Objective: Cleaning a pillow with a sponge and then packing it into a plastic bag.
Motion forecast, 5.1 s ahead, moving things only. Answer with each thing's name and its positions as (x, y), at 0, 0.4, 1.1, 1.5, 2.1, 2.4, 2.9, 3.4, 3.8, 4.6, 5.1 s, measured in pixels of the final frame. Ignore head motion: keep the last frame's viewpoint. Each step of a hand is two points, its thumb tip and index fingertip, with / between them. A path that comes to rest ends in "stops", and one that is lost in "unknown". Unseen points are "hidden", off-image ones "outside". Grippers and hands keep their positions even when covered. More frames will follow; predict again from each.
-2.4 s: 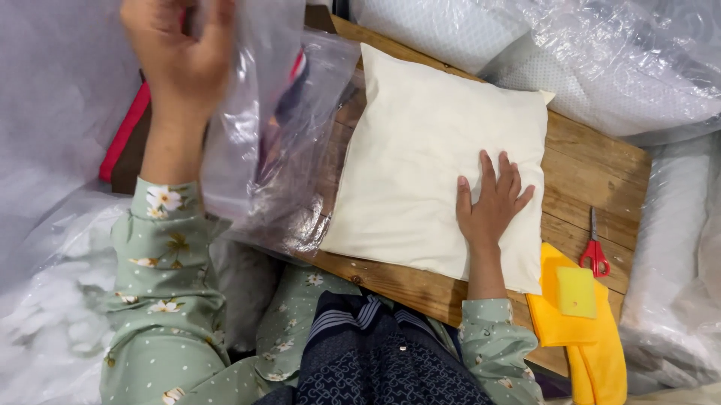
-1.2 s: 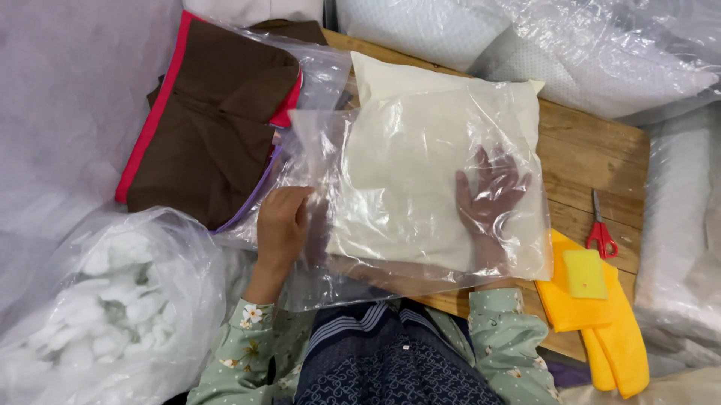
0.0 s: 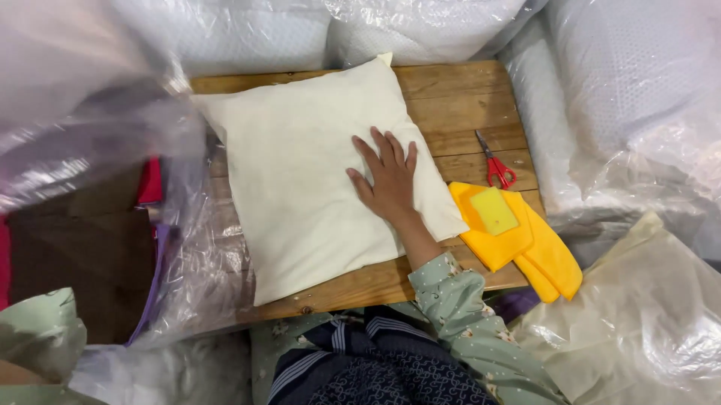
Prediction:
cream square pillow: (321, 174) (321, 174) (321, 182) (315, 181) (289, 163) (363, 203) (370, 218) (377, 243) (375, 287) (396, 204) (376, 201)
clear zip plastic bag: hidden (162, 80) (141, 163) (132, 168) (133, 177) (141, 195) (168, 189) (169, 172) (205, 172) (245, 160) (234, 176)
right hand: (349, 169)/(354, 140) (356, 172)/(361, 142) (401, 149)/(417, 128) (344, 170)/(359, 145) (317, 197)/(306, 163) (394, 241)/(382, 197) (325, 213)/(357, 149) (433, 232)/(398, 219) (407, 263)/(353, 266) (343, 302)/(305, 260) (368, 188)/(347, 158)

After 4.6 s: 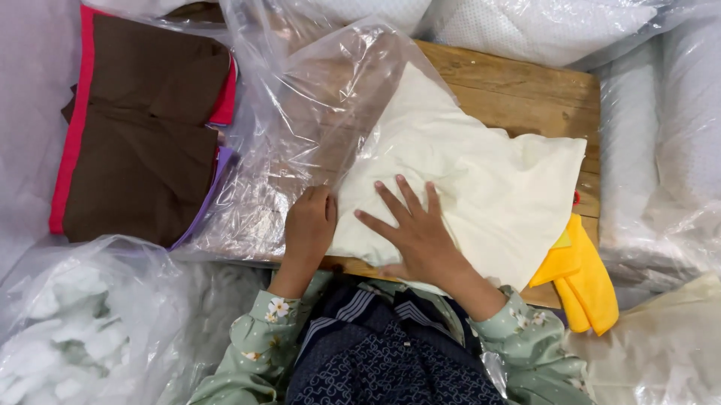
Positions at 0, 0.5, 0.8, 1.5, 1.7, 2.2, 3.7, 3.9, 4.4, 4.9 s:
cream square pillow: (456, 186) (441, 175) (429, 179) (397, 194) (395, 190) (397, 200) (396, 210) (377, 214) (371, 194) (413, 160)
clear zip plastic bag: (321, 101) (322, 108) (275, 105) (283, 94) (302, 96) (290, 95) (283, 97) (282, 97) (302, 95) (415, 56)
left hand: (331, 199)/(330, 194) (386, 229)/(392, 228) (354, 223)/(356, 214) (372, 190)/(367, 154) (366, 181)/(369, 148) (364, 189)/(378, 168) (382, 153)/(396, 123) (428, 136)/(431, 122) (443, 142)/(449, 123) (400, 161)/(403, 133)
right hand: (379, 264)/(358, 212) (443, 159)/(430, 123) (340, 204)/(332, 156) (418, 145)/(433, 123) (441, 171)/(447, 141) (472, 197)/(471, 175) (414, 177)/(434, 170) (416, 183)/(419, 185) (418, 179)/(408, 185) (419, 164)/(413, 163)

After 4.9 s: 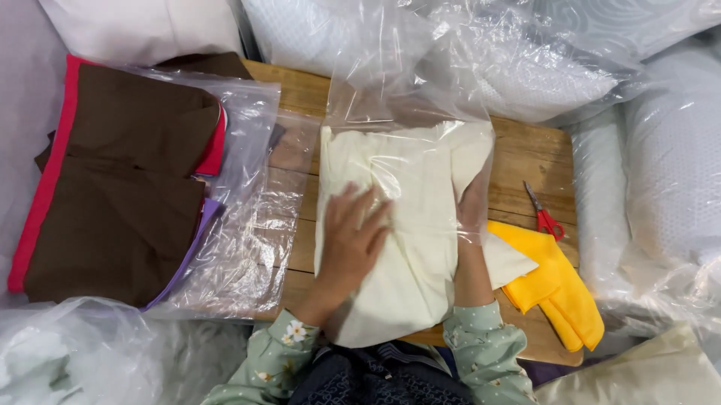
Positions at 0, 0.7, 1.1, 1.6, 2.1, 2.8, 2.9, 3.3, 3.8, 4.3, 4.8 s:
cream square pillow: (403, 225) (390, 236) (394, 248) (403, 238) (391, 182) (385, 221) (384, 221) (378, 224) (391, 240) (375, 204) (368, 197)
clear zip plastic bag: (406, 129) (388, 132) (378, 142) (385, 130) (357, 117) (342, 148) (342, 146) (341, 157) (370, 162) (363, 161) (363, 164)
yellow sponge: hidden hidden hidden hidden (480, 284) (456, 325) (454, 329) (510, 296) (509, 318) stops
left hand: (391, 227)/(395, 202) (345, 239)/(308, 201) (337, 248)/(323, 218) (336, 244)/(338, 242) (349, 249)/(351, 250) (375, 246)/(407, 227) (375, 242)/(408, 228) (372, 240)/(395, 230) (437, 285)/(447, 272) (423, 302)/(435, 291) (312, 274)/(322, 234)
right hand: (409, 229)/(403, 225) (417, 246)/(418, 252) (428, 296)/(417, 273) (357, 275)/(359, 243) (356, 187)/(353, 154) (416, 318)/(423, 303) (428, 327)/(447, 314) (505, 282)/(508, 283) (380, 255)/(374, 216) (346, 206)/(349, 167) (338, 199)/(352, 154)

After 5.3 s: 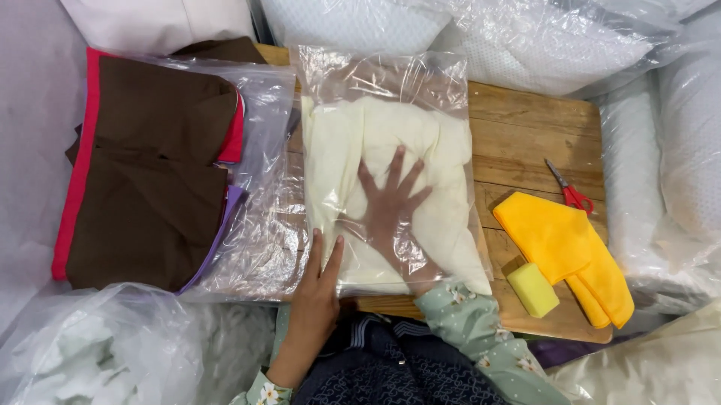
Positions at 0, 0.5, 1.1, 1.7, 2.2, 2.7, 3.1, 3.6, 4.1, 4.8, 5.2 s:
cream square pillow: (389, 194) (370, 143) (377, 153) (377, 155) (377, 155) (379, 138) (382, 131) (393, 130) stops
clear zip plastic bag: (389, 169) (374, 164) (381, 168) (380, 166) (383, 181) (383, 154) (382, 134) (395, 128) (399, 124) stops
left hand: (319, 280)/(340, 240) (287, 300)/(318, 247) (379, 270)/(398, 251) (339, 279)/(353, 255) (299, 280)/(309, 269) (345, 238)/(342, 225) (373, 147)/(375, 139) (399, 165)/(395, 152) (396, 167)/(389, 171) (393, 169)/(390, 170) (410, 181)/(405, 179)
right hand: (332, 222)/(360, 159) (324, 159)/(345, 98) (374, 208)/(390, 169) (410, 269)/(410, 235) (453, 277)/(452, 270) (421, 230)/(412, 226) (441, 195)/(437, 177) (427, 195)/(439, 160) (426, 195)/(428, 174) (430, 183)/(431, 176) (423, 191)/(421, 186)

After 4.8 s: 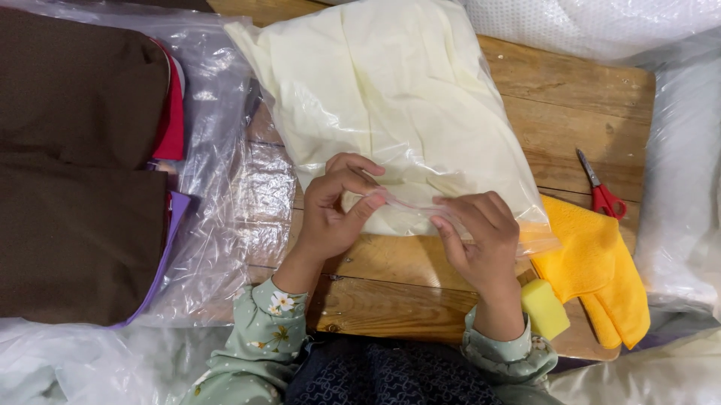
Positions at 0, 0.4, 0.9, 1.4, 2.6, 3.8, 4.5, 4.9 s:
cream square pillow: (394, 115) (392, 118) (395, 121) (393, 122) (381, 117) (389, 117) (380, 115) (380, 115)
left hand: (384, 194)/(380, 195) (408, 213)/(401, 209) (427, 245)/(420, 221) (406, 216)/(397, 207) (381, 217)/(371, 214) (421, 234)/(415, 228) (390, 200)/(391, 203) (390, 208)/(391, 208)
right hand: (434, 210)/(436, 200) (424, 223)/(423, 219) (428, 226)/(423, 233) (428, 217)/(430, 220) (431, 225)/(430, 234) (429, 224)/(424, 231) (435, 216)/(436, 218) (437, 218)/(435, 226)

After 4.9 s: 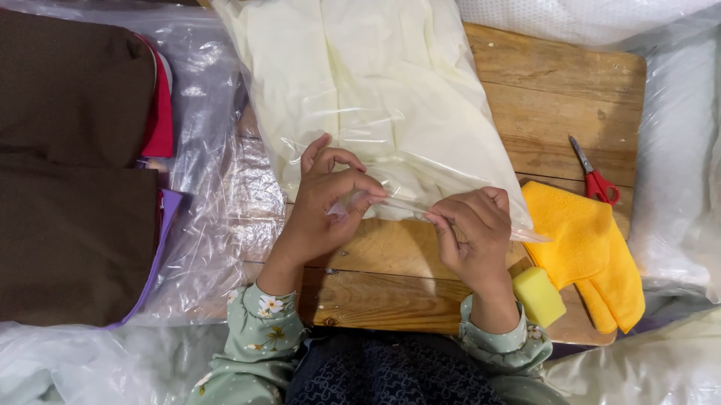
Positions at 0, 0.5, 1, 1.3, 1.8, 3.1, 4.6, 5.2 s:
cream square pillow: (370, 104) (362, 101) (352, 96) (348, 95) (343, 96) (333, 107) (332, 112) (357, 148)
clear zip plastic bag: (372, 113) (364, 110) (354, 106) (350, 105) (345, 106) (334, 121) (334, 123) (360, 162)
left hand: (381, 195)/(382, 195) (360, 176)/(360, 177) (345, 168)/(344, 170) (337, 160)/(337, 164) (302, 144)/(301, 147) (418, 208)/(413, 207) (437, 219)/(430, 224) (324, 287)/(329, 289)
right hand: (429, 205)/(428, 213) (432, 207)/(437, 212) (434, 214)/(434, 212) (442, 213)/(444, 215) (450, 218)/(449, 218) (444, 215)/(447, 214) (441, 224)/(443, 227) (481, 287)/(478, 292)

